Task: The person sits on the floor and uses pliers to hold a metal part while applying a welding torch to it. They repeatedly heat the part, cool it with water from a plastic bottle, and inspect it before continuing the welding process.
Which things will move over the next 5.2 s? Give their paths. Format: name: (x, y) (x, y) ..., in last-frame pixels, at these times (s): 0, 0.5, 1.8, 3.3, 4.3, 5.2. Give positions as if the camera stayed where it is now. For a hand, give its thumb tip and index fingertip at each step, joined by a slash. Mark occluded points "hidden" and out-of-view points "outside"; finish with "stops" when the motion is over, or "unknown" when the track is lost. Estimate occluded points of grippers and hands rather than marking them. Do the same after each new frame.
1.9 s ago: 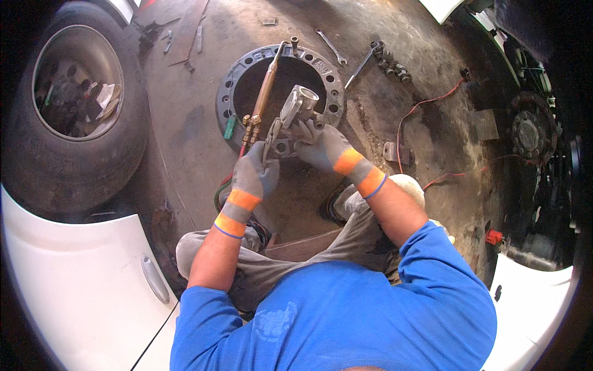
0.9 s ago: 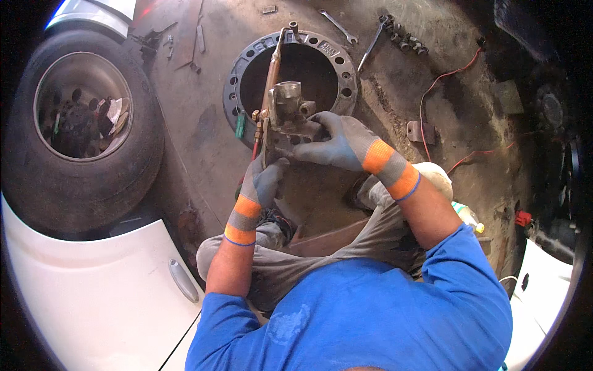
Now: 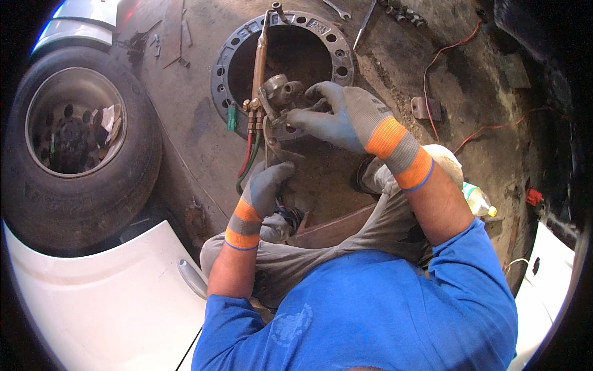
metal valve with bracket: (281, 100) (277, 93) (313, 56) (279, 63) (288, 74) (304, 65)
slip-joint pliers: (269, 145) (271, 139) (268, 140) (272, 138) (275, 143) (261, 132)
left hand: (288, 164)/(297, 162) (285, 157)/(293, 148) (271, 156)/(267, 150) (268, 157)/(271, 153) (268, 163)/(271, 156) (259, 142)/(269, 144)
right hand: (300, 120)/(320, 97) (300, 101)/(311, 94) (362, 43)/(312, 85) (309, 84)/(319, 74) (321, 89)/(326, 81) (337, 74)/(319, 84)

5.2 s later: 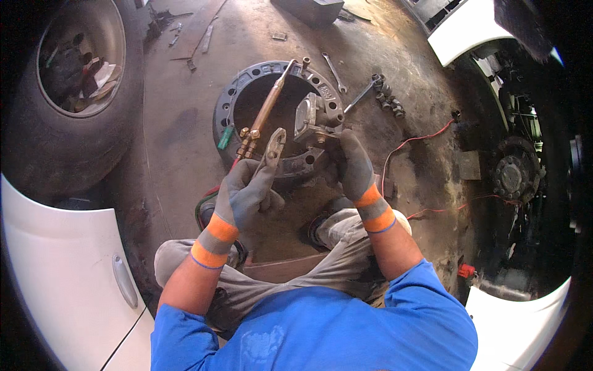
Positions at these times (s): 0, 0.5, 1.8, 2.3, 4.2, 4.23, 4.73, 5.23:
metal valve with bracket: (319, 120) (312, 121) (310, 123) (315, 122) (395, 123) (397, 122) (350, 133) (322, 156)
left hand: (269, 165)/(270, 171) (268, 160)/(272, 166) (274, 173)/(271, 165) (277, 170)/(270, 155) (264, 170)/(256, 166) (266, 169)/(257, 164) (265, 178)/(261, 159) (269, 174)/(263, 158)
right hand: (342, 136)/(322, 139) (336, 137)/(326, 140) (321, 148)/(334, 138) (347, 128)/(324, 132) (404, 115)/(376, 114) (404, 114)/(376, 113) (357, 140)/(341, 134) (336, 156)/(323, 154)

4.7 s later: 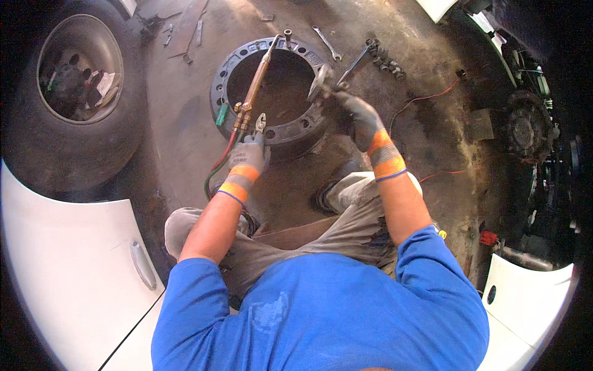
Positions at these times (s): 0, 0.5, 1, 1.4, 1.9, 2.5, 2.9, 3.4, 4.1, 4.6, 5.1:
metal valve with bracket: (324, 85) (309, 116) (300, 123) (307, 122) (301, 122) stops
locking pliers: hidden hidden hidden hidden (155, 102) (155, 102) (142, 89) (178, 147) (394, 137) (423, 163) (381, 125)
black spray can: hidden hidden hidden (192, 86) (192, 86) (192, 86) (192, 86) (192, 86) (192, 86) (188, 99) (140, 139)
left hand: (265, 149)/(259, 132) (264, 142)/(257, 128) (262, 143)/(255, 130) (264, 143)/(256, 133) (226, 128)/(219, 120) (177, 123)/(172, 132) (156, 108)/(169, 109) (160, 184)/(161, 165) (188, 94)/(177, 89) (187, 94)/(184, 94) (113, 127)/(102, 124)
right hand: (344, 97)/(329, 94) (330, 119)/(317, 118) (320, 126)/(309, 127) (326, 129)/(321, 129) (344, 110)/(333, 109) (397, 91)/(389, 94) (376, 86)/(370, 84) (269, 142)/(265, 129) (377, 111)/(339, 100) (371, 101)/(362, 94) (377, 114)/(358, 92)

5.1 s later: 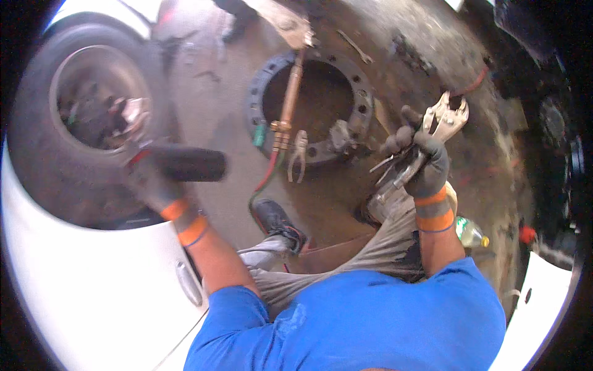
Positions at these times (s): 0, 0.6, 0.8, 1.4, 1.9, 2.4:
locking pliers: (428, 141) (432, 285) (439, 276) (457, 168) stops
black spray can: (181, 163) (295, 210) (293, 214) (286, 182) (288, 177) (289, 175)
left hand: (151, 154)/(138, 150) (314, 204)/(248, 165) (311, 193)/(262, 140) (307, 154)/(296, 122) (309, 155)/(303, 123) (315, 153)/(307, 124)
right hand: (426, 136)/(405, 110) (319, 208)/(305, 205) (325, 214)/(313, 209) (453, 150)/(443, 138) stops

